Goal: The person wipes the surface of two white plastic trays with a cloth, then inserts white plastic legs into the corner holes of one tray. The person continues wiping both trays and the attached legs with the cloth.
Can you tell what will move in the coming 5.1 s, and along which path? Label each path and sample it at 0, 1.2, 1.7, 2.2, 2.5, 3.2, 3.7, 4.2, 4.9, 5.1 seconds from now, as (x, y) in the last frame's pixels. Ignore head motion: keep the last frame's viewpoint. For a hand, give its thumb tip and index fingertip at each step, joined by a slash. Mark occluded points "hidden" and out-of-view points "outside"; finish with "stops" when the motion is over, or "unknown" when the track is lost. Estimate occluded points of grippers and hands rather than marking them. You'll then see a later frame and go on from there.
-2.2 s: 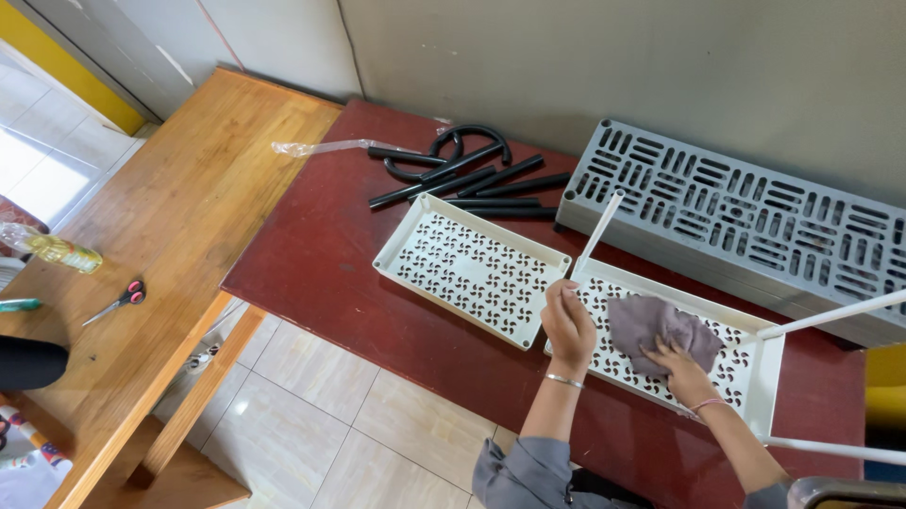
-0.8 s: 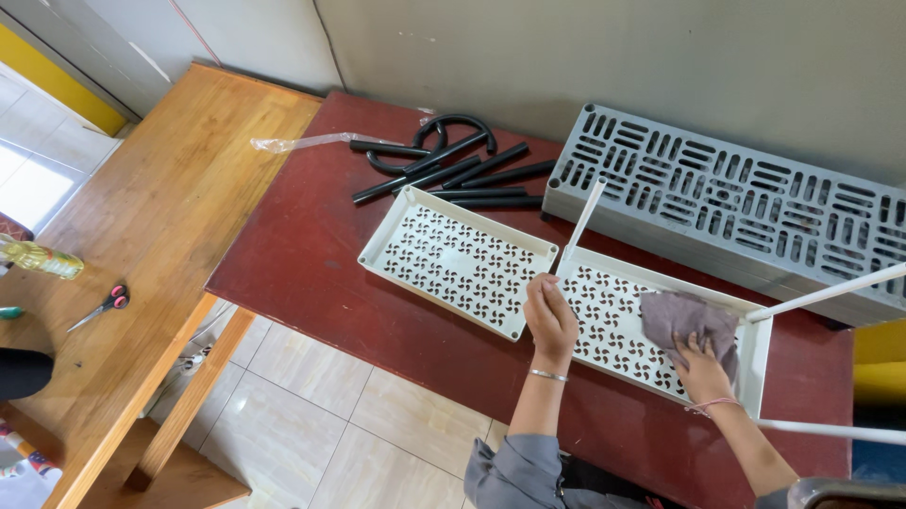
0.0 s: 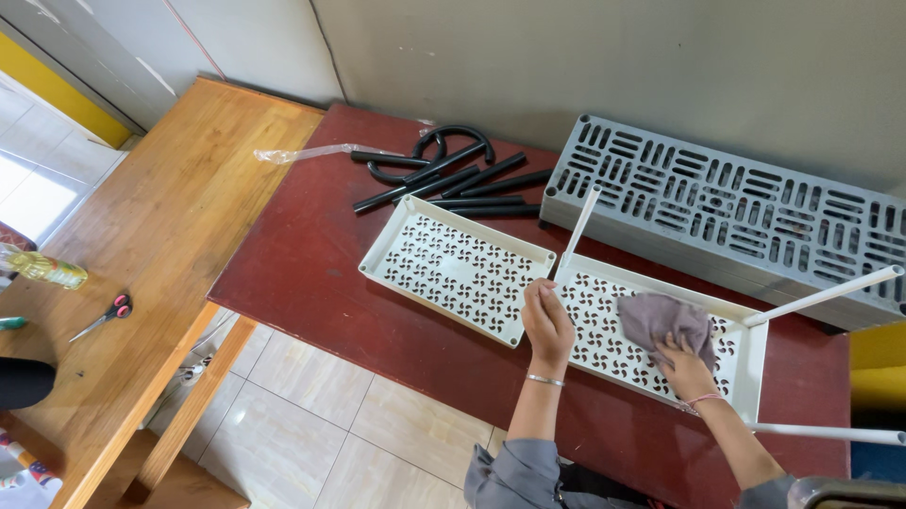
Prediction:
gray-purple cloth: (665, 327) (670, 337) (689, 336) (697, 338) (661, 353) (682, 323) (651, 315) (610, 328) (657, 325) (673, 320)
left hand: (546, 289)/(555, 285) (545, 292)/(553, 290) (545, 293)/(554, 291) (543, 293)/(552, 293) (551, 288)/(559, 289) (552, 292)/(563, 294) (551, 296)/(563, 299) (567, 307)/(576, 314) (527, 277)/(548, 281) (454, 269)/(453, 262)
right hand: (653, 355)/(647, 331) (669, 362)/(668, 335) (675, 362)/(676, 337) (686, 370)/(684, 346) (671, 388)/(654, 365) (652, 355)/(666, 322) (647, 350)/(645, 321) (619, 365)/(609, 344) (658, 326)/(669, 315) (701, 307)/(693, 300)

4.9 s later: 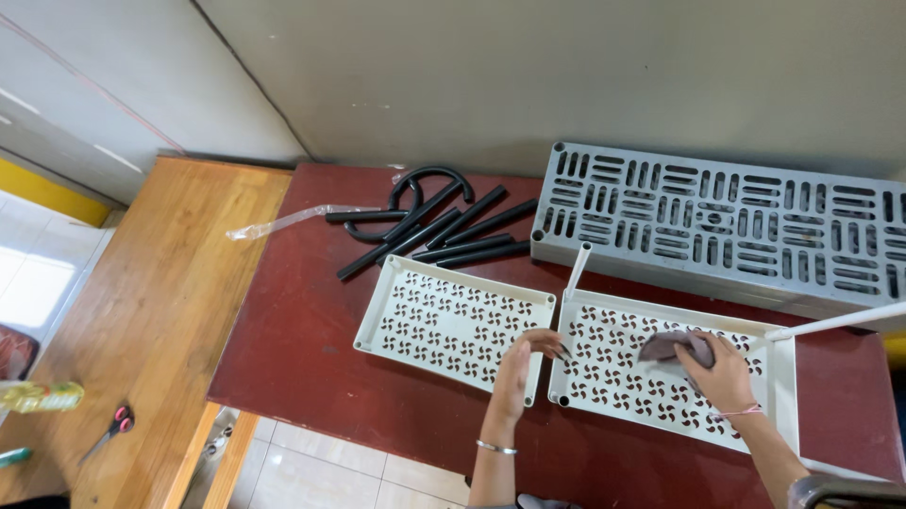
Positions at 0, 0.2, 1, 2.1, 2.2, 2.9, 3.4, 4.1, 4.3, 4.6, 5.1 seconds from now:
gray-purple cloth: (679, 349) (698, 352) (482, 318) (483, 325) (519, 320) (514, 313) (484, 323) (488, 314) (512, 313) (477, 323) (469, 322)
white perforated plastic tray without legs: (454, 328) (454, 328) (470, 317) (473, 318) (473, 318) (479, 318) (474, 316) (482, 319) (482, 318) (478, 318) (474, 319)
left hand: (534, 344)/(556, 342) (455, 329)/(453, 320) (410, 316)/(408, 287) (418, 313)/(424, 283) (419, 313)/(424, 283) (423, 316)/(428, 292) (422, 315)/(426, 288) (429, 318)/(432, 293) (430, 318)/(433, 294) (426, 317)/(430, 292) (425, 315)/(430, 286)
right hand: (681, 352)/(691, 336) (727, 338)/(716, 327) (461, 339)/(472, 303) (476, 341)/(473, 316) (500, 331)/(508, 311) (492, 330)/(518, 290) (467, 339)/(484, 313) (475, 328)/(478, 301) (487, 315)/(498, 290) (467, 340)/(462, 322) (458, 342)/(447, 319)

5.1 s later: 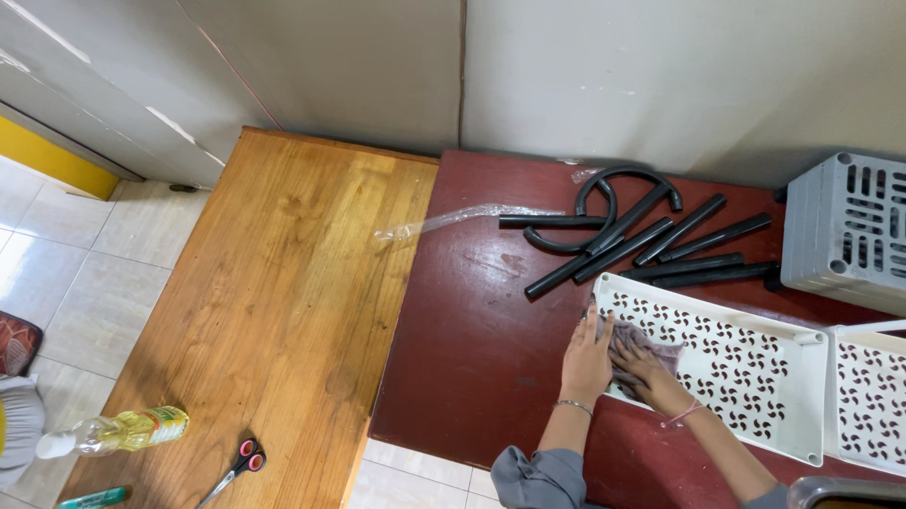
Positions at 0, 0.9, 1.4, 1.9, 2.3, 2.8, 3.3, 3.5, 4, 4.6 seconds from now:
gray-purple cloth: (644, 355) (675, 335) (674, 331) (689, 334) (649, 345) (636, 344) (669, 338) (652, 349) (641, 346) (635, 349)
left hand: (604, 349)/(611, 316) (609, 344)/(609, 322) (608, 347)/(611, 329) (609, 348)/(612, 333) (610, 345)/(604, 329) (610, 344)/(604, 334) (607, 346)/(607, 328) stops
right hand: (631, 377)/(612, 349) (656, 348)/(640, 319) (653, 349)/(643, 318) (656, 350)/(657, 318) (628, 375)/(615, 346) (628, 368)/(606, 342) (654, 363)/(638, 334) (652, 375)/(626, 348) (625, 373)/(615, 341) (635, 373)/(617, 350)

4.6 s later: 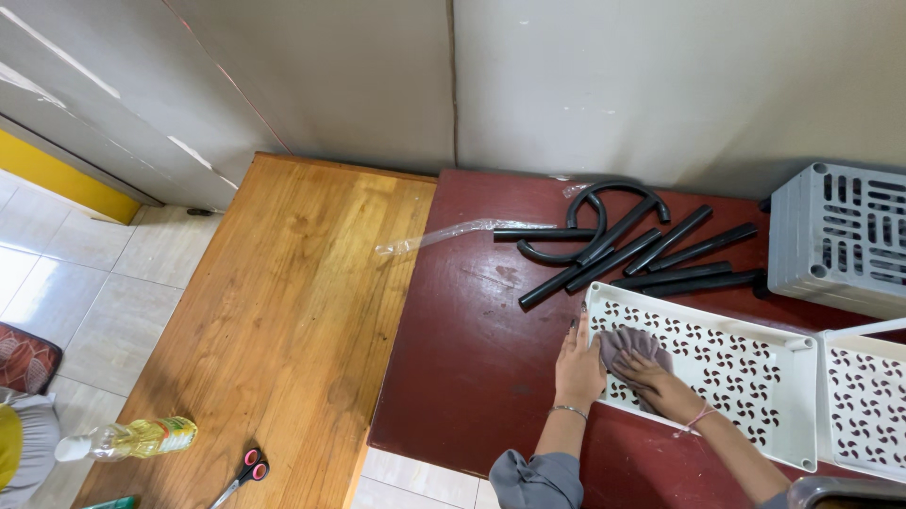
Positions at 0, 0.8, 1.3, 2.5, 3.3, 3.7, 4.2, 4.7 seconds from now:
gray-purple cloth: (633, 358) (639, 337) (650, 355) (655, 360) (771, 380) (709, 380) (672, 356) (723, 355)
right hand: (633, 382)/(615, 359) (630, 363)/(619, 332) (648, 379)/(629, 355) (658, 379)/(638, 352) (758, 377)/(762, 345) (721, 398)/(691, 367) (690, 388)/(660, 356) (704, 374)/(698, 349)

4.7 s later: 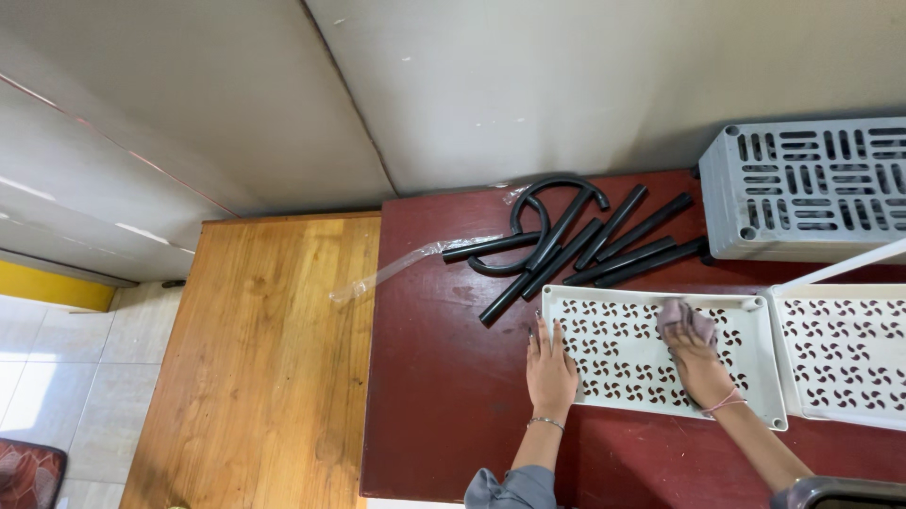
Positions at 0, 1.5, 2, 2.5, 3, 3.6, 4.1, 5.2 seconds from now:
gray-purple cloth: (685, 325) (722, 340) (699, 337) (709, 349) (679, 319) (815, 298) (689, 342) (654, 323)
white perforated plastic tray without legs: (662, 355) (666, 351) (665, 352) (668, 363) (672, 359) (657, 320) (698, 358) (687, 338)
left hand: (565, 354)/(555, 321) (551, 360)/(543, 319) (550, 360)/(542, 317) (555, 365)/(547, 321) (553, 357)/(547, 323) (551, 349)/(551, 328) (560, 359)/(557, 358) (599, 302)/(585, 321)
right hand: (672, 347)/(661, 325) (694, 354)/(691, 324) (688, 361)/(670, 336) (705, 368)/(684, 352) (652, 336)/(642, 306) (830, 313)/(830, 300) (678, 331)/(676, 320) (638, 360)/(635, 342)

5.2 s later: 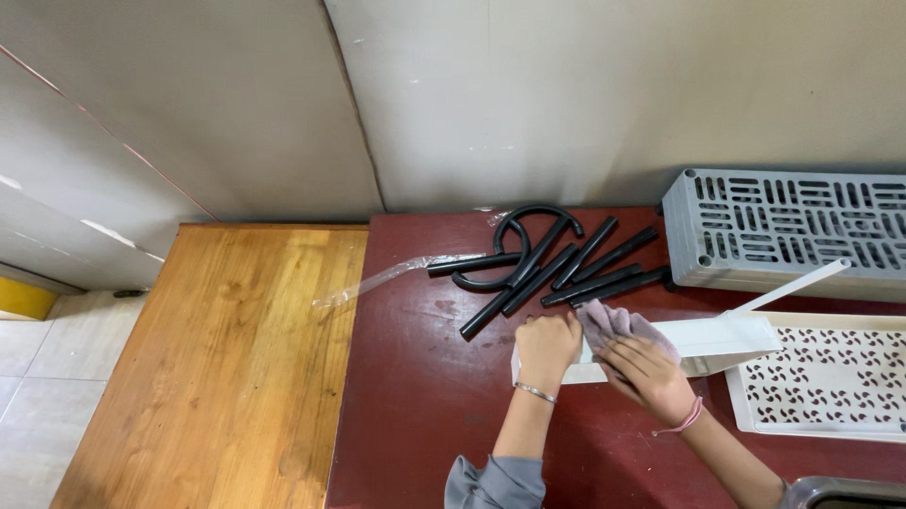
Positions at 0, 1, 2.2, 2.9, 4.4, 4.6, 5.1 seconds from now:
gray-purple cloth: (621, 332) (703, 322) (727, 317) (725, 319) (735, 320) (685, 328) (742, 326)
white perforated plastic tray without legs: (650, 349) (653, 352) (631, 347) (630, 348) (651, 348) stops
right hand: (606, 366)/(604, 349) (683, 328)/(683, 312) (701, 342)/(700, 312) (699, 342)/(696, 314) (706, 332)/(704, 314) (653, 343)/(651, 322) (708, 334)/(706, 320)

